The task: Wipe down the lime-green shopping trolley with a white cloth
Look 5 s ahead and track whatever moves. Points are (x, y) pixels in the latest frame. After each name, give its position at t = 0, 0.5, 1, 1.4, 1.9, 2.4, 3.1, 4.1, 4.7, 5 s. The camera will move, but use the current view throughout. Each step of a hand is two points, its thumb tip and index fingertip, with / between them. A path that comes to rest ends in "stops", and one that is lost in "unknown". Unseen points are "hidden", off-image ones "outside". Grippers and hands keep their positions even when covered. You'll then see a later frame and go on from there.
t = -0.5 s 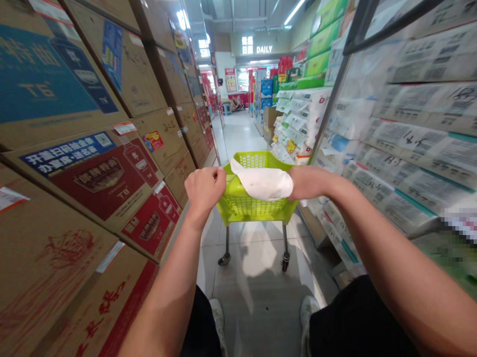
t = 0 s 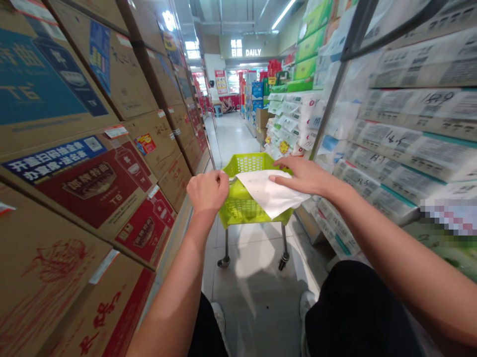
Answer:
lime-green shopping trolley: (254, 198) (248, 194) (250, 198) (254, 197) (253, 195) (258, 195) (260, 204) (274, 206) (277, 213) (277, 213)
white cloth: (273, 191) (281, 188) (304, 186) (282, 185) (283, 190) (310, 184) (328, 188) (283, 219) (282, 193) (273, 194)
left hand: (221, 172)/(221, 182) (220, 173)/(221, 170) (221, 195)/(219, 180) (229, 197)/(229, 182) (222, 196)/(227, 180) (244, 200)/(243, 182) (239, 203)/(239, 194) (264, 225)/(263, 211) (263, 205)/(261, 206) unknown
right hand: (270, 177)/(273, 165) (232, 179)/(243, 185) (276, 174)/(281, 173) (233, 183)/(250, 189) (238, 192)/(254, 198) (291, 176)/(295, 194) (293, 206)/(302, 198) (290, 213)/(285, 210) (288, 182)/(291, 190) (282, 203)/(275, 187)

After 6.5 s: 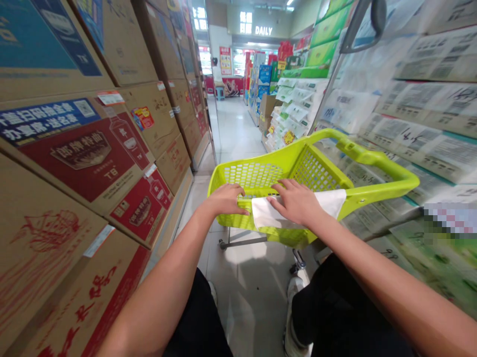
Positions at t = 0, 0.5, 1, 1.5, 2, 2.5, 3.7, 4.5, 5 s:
lime-green shopping trolley: (289, 198) (290, 193) (293, 193) (287, 193) (289, 192) (289, 192) (264, 178) stops
white cloth: (294, 210) (335, 200) (285, 209) (326, 198) (278, 209) (333, 196) (287, 188) (283, 199) (278, 203)
left hand: (247, 214)/(243, 198) (241, 212)/(233, 208) (247, 214)/(241, 211) (243, 210)/(232, 207) (247, 211)/(241, 210) (251, 212)/(242, 209) (230, 215)/(225, 205) (250, 220)/(242, 213) (241, 180)/(243, 178)
right hand: (269, 199)/(275, 192) (312, 188)/(330, 195) (255, 199)/(265, 205) (299, 190)/(312, 196) (259, 196)/(267, 203) (310, 182)/(320, 190) (272, 190)/(271, 193) (262, 217)/(263, 215) (241, 212)/(239, 204)

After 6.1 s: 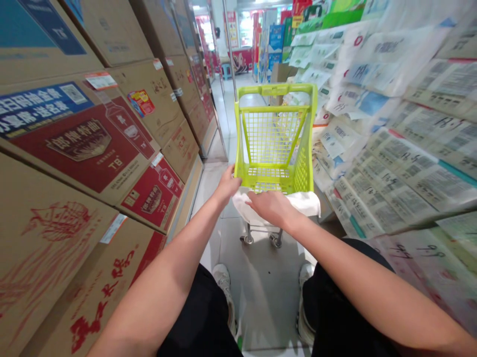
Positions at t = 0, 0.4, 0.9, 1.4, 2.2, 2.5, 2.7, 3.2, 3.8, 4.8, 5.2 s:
lime-green shopping trolley: (273, 159) (269, 160) (268, 160) (274, 159) (268, 159) (269, 158) (270, 157) (269, 157) (265, 159) (246, 170) (252, 170)
white cloth: (277, 208) (270, 206) (270, 209) (279, 207) (276, 203) (274, 207) (280, 208) (278, 208) (299, 198) (303, 164) (304, 184)
left hand: (241, 183)/(243, 167) (239, 180)/(237, 166) (237, 183)/(236, 167) (247, 183)/(241, 170) (240, 176)/(239, 164) (242, 180)/(237, 166) (246, 185)/(240, 171) (242, 185)/(237, 169) (259, 178)/(254, 173) (226, 172)/(225, 164) (246, 172)/(248, 162)
right hand: (249, 204)/(256, 201) (251, 206)/(257, 202) (252, 205)/(259, 201) (253, 202)/(256, 201) (264, 202)/(266, 199) (258, 204)/(262, 201) (252, 204)/(254, 203) (248, 205)/(252, 202) (276, 189)/(282, 195) (317, 151)/(310, 168) (264, 179)/(260, 171)

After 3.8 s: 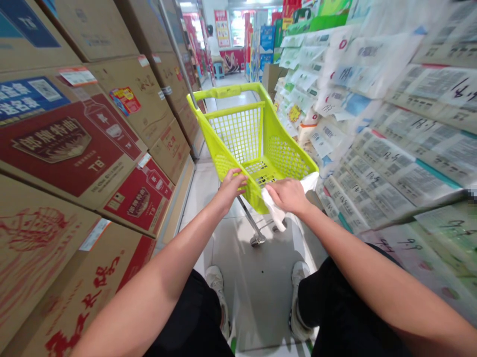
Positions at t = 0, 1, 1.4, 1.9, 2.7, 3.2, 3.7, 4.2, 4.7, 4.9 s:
lime-green shopping trolley: (253, 159) (234, 170) (240, 170) (239, 168) (237, 167) (236, 169) (239, 170) (240, 170) (240, 168) (245, 171)
white cloth: (288, 196) (290, 163) (291, 183) (286, 183) (265, 182) (262, 181) (291, 185) (282, 185) (294, 185) (280, 188)
left hand: (247, 178)/(243, 172) (214, 172)/(212, 164) (233, 172)/(236, 161) (259, 173)/(258, 176) (249, 162)/(239, 168) (242, 163)/(229, 169) (254, 166)/(246, 157) (247, 163)/(238, 166) (251, 158)/(241, 164) (254, 160)/(248, 155)
right hand: (265, 188)/(272, 194) (303, 150)/(298, 167) (251, 179)/(248, 170) (290, 173)/(282, 174) (259, 166)/(255, 158) (270, 164)/(280, 176) (276, 164)/(278, 169) (257, 167)/(274, 175) (265, 167)/(280, 177) (252, 166)/(260, 177)

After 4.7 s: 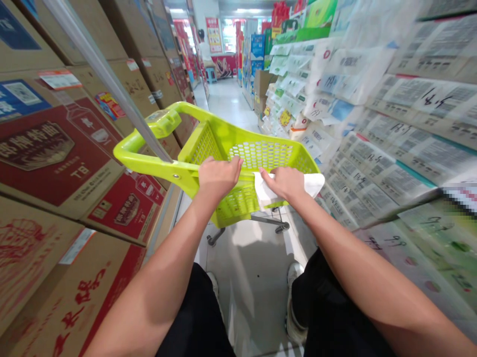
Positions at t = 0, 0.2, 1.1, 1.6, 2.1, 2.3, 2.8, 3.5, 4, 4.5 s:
lime-green shopping trolley: (233, 173) (237, 175) (245, 176) (230, 172) (227, 179) (227, 180) (225, 172) (231, 170) (239, 167) (238, 167)
white cloth: (286, 187) (273, 191) (284, 190) (288, 189) (267, 195) (264, 197) (287, 185) (266, 181) (251, 181) (268, 178)
left hand: (243, 163)/(234, 168) (245, 164)/(240, 159) (255, 170)/(252, 172) (227, 158)/(220, 166) (238, 174)/(233, 179) (232, 174)/(227, 176) (237, 165)/(233, 169) (214, 170)/(218, 156) (200, 162)/(190, 143) (185, 158)/(186, 146)
right hand: (257, 170)/(272, 181) (244, 170)/(253, 180) (261, 171)/(264, 181) (282, 173)/(287, 183) (244, 177)/(248, 187) (245, 180)/(254, 189) (274, 169)/(278, 176) (252, 167)/(257, 175) (237, 162)/(239, 171) (254, 165)/(260, 177)

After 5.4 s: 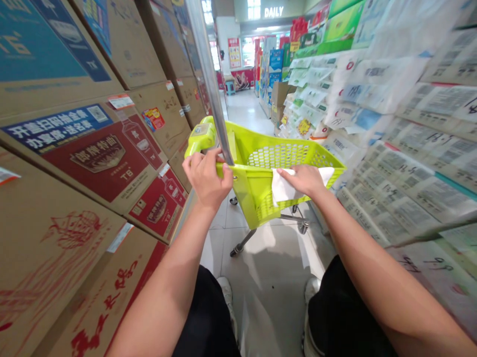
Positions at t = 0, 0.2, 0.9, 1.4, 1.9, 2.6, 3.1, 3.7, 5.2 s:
lime-green shopping trolley: (262, 173) (262, 172) (260, 173) (264, 177) (255, 175) (263, 177) (255, 179) (255, 174) (265, 180)
white cloth: (297, 184) (298, 184) (296, 186) (280, 192) (312, 187) (273, 194) (306, 190) (298, 185) (260, 192)
left hand: (226, 166)/(224, 153) (232, 168)/(227, 154) (222, 167)/(220, 156) (225, 165)/(217, 161) (212, 161)/(205, 159) (215, 164)/(207, 164) (212, 164)/(206, 168) (216, 161)/(209, 163) (229, 165)/(221, 167)
right hand: (277, 170)/(290, 179) (277, 171)/(290, 177) (280, 170)/(289, 175) (265, 174)/(267, 182) (304, 170)/(307, 177) (262, 174)/(268, 184) (292, 173)/(298, 181) (286, 170)/(292, 180) (247, 177)/(248, 176)

